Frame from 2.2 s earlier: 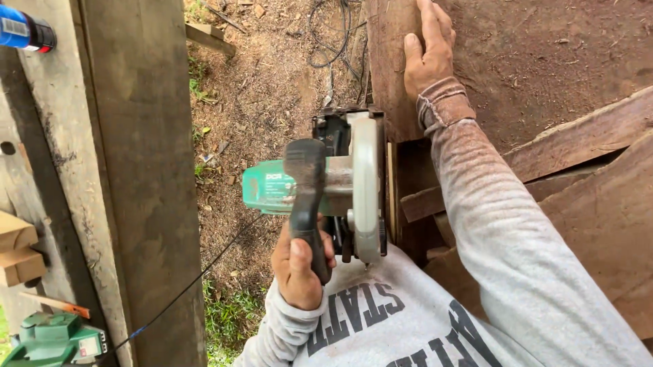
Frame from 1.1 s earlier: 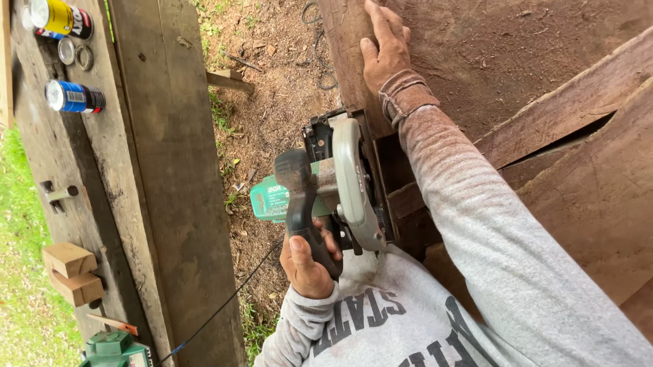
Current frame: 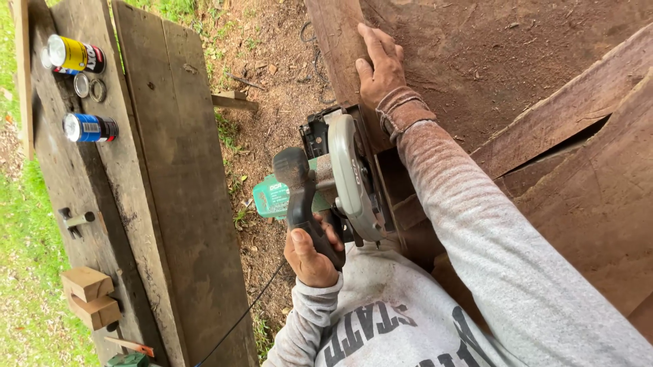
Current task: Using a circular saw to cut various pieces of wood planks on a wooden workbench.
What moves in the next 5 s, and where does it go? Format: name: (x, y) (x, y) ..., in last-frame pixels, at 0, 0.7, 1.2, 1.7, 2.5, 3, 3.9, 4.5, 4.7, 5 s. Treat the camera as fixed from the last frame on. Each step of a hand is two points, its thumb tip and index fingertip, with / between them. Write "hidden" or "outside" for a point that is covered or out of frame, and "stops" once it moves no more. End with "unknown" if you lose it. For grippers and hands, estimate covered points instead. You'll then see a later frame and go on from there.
green and grey circular saw: (324, 183) (318, 148) (317, 135) (316, 130) (316, 129) (317, 136) (306, 134) (308, 129) (311, 128) (318, 129)
narrow brown wood plank: (342, 61) (342, 31) (338, 15) (339, 24) (345, 18) (338, 20) (330, 6) (342, 33) (348, 36) (345, 31)
left hand: (294, 233)/(317, 218) (282, 195)/(307, 185) (280, 177)/(302, 169) (280, 175)/(303, 167) (282, 177)/(306, 167) (286, 179)/(309, 169) (275, 179)/(302, 168) (273, 176)/(297, 160) stops
right hand: (362, 63)/(363, 24) (360, 68)/(363, 27) (360, 67)/(361, 27) (361, 66)/(362, 26) (344, 108)/(380, 47) (346, 106)/(377, 49) (341, 110)/(373, 57) stops

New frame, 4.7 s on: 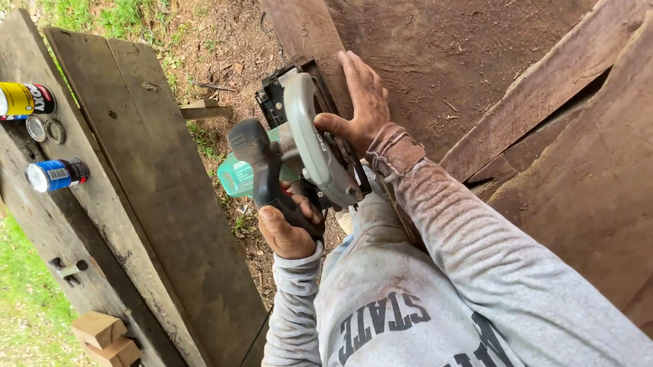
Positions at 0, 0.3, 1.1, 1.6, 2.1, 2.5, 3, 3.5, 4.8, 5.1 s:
green and grey circular saw: (294, 146) (301, 146) (302, 145) (296, 156) (292, 156) (299, 156) (298, 152) (293, 147) (271, 97) (264, 82)
narrow brown wood plank: (314, 41) (310, 37) (310, 37) (310, 37) (310, 37) (310, 37) (310, 37) (310, 37) outside outside
left hand: (263, 213)/(285, 183) (260, 212)/(283, 182) (259, 213)/(276, 183) (265, 216)/(288, 190) (254, 211)/(282, 192) (275, 211)/(296, 188) (269, 206)/(295, 194) (263, 200)/(291, 189) (233, 147)/(265, 142) (224, 130)/(257, 128)
right hand: (321, 122)/(346, 53) (320, 120)/(342, 57) (321, 152)/(328, 137) (326, 124)/(330, 122) (314, 84)/(324, 82) (319, 81)/(331, 54) (319, 79)/(330, 51) (312, 75)/(328, 53) (333, 61)/(334, 18) (332, 57)/(333, 17)

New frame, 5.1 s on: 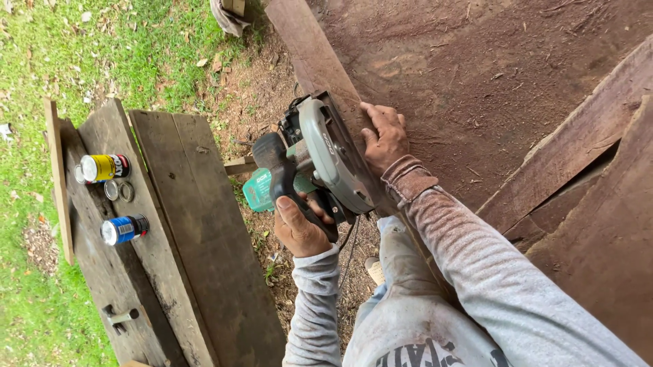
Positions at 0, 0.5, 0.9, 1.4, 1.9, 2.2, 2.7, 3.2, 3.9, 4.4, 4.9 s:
green and grey circular saw: (310, 161) (303, 143) (292, 120) (275, 75) (259, 41) (249, 22) (233, 75) (229, 96) (350, 55) (416, 32) (422, 52)
narrow brown wood plank: (335, 90) (334, 82) (340, 89) (342, 94) (338, 84) (335, 86) (314, 73) (386, 93) outside outside hidden
left hand: (279, 202)/(303, 196) (267, 177)/(292, 175) (254, 148)/(281, 149) (232, 95)/(262, 102) (210, 53)/(243, 68) (197, 30)/(230, 48) (201, 81)/(204, 88) (213, 105)/(212, 95) unknown
right hand: (362, 133)/(362, 104) (362, 132)/(363, 103) (363, 132)/(363, 103) (364, 131)/(364, 102) (367, 130)/(366, 102) (366, 131)/(365, 103) (346, 160)/(361, 99) (395, 171)/(400, 146) outside outside outside

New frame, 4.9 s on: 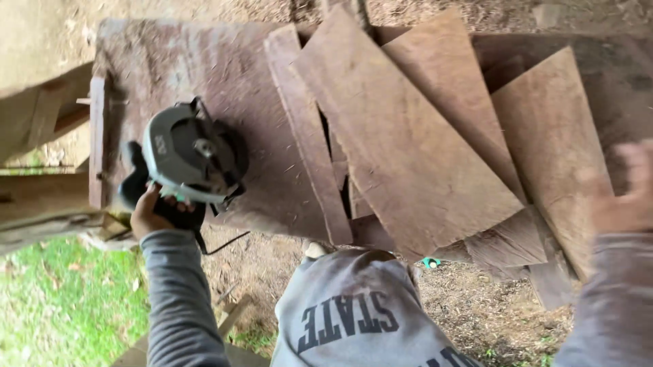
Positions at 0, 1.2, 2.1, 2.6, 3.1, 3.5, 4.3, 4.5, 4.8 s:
green and grey circular saw: (184, 163) (186, 172) (185, 356) (230, 346) (249, 359) (275, 347) (279, 335) (276, 332) (268, 331)
wide brown wood plank: (398, 138) (393, 137) (218, 188) (214, 198) (248, 205) (245, 215) (236, 220) stops
left hand: (149, 189)/(156, 187) (171, 206)/(169, 198) outside outside outside outside/(294, 362) outside/(307, 353) outside/(306, 351) outside/(298, 347)
right hand: (549, 181)/(584, 162) (447, 195)/(473, 200) (237, 173)/(258, 167) (234, 199)/(213, 180) (248, 213)/(224, 193) (267, 247)/(217, 212) stops

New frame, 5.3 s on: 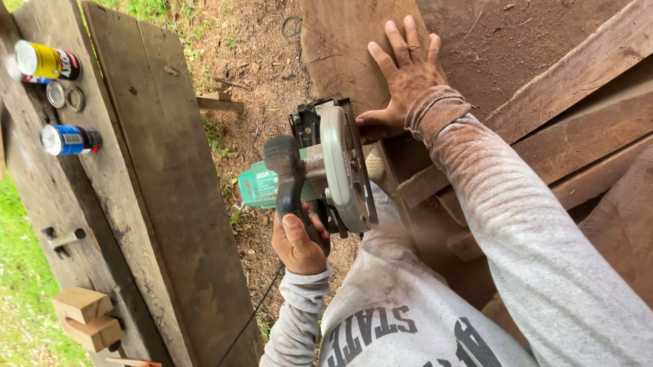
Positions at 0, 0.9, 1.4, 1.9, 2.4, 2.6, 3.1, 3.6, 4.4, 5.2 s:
green and grey circular saw: (313, 170) (309, 130) (299, 92) (289, 37) outside outside outside outside outside (190, 104)
wide brown wood plank: (357, 56) (363, 18) (357, 10) outside outside outside outside outside outside outside
left hand: (287, 218)/(304, 206) (277, 167)/(297, 162) (265, 121)/(287, 123) (248, 57)/(274, 69) outside outside outside outside outside (153, 102)/(156, 109)
right hand: (364, 121)/(374, 42) (364, 117)/(378, 43) (363, 122)/(377, 41) (364, 124)/(381, 38) (366, 118)/(381, 34) (367, 118)/(383, 34) (366, 110)/(383, 26) (367, 103)/(386, 29) (453, 82)/(488, 49) (487, 42)/(529, 29)

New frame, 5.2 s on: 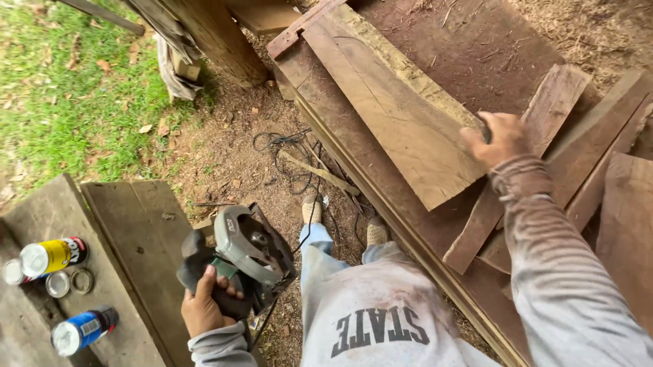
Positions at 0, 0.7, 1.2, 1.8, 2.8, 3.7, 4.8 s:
green and grey circular saw: (240, 257) (299, 276) (324, 292) (374, 333) (411, 308) (378, 313) (355, 312)
wide brown wood plank: (393, 102) (364, 133) (366, 149) (377, 165) (357, 142) (349, 133) (352, 136)
left hand: (209, 269)/(210, 273) (278, 282)/(276, 284) (303, 304)/(305, 306) (355, 361)/(363, 341) (421, 344)/(419, 326) (410, 350)/(390, 327) (360, 346)/(359, 327)
right hand: (460, 136)/(482, 119) (408, 173)/(427, 141) (409, 173)/(421, 142) (406, 169)/(419, 140) stops

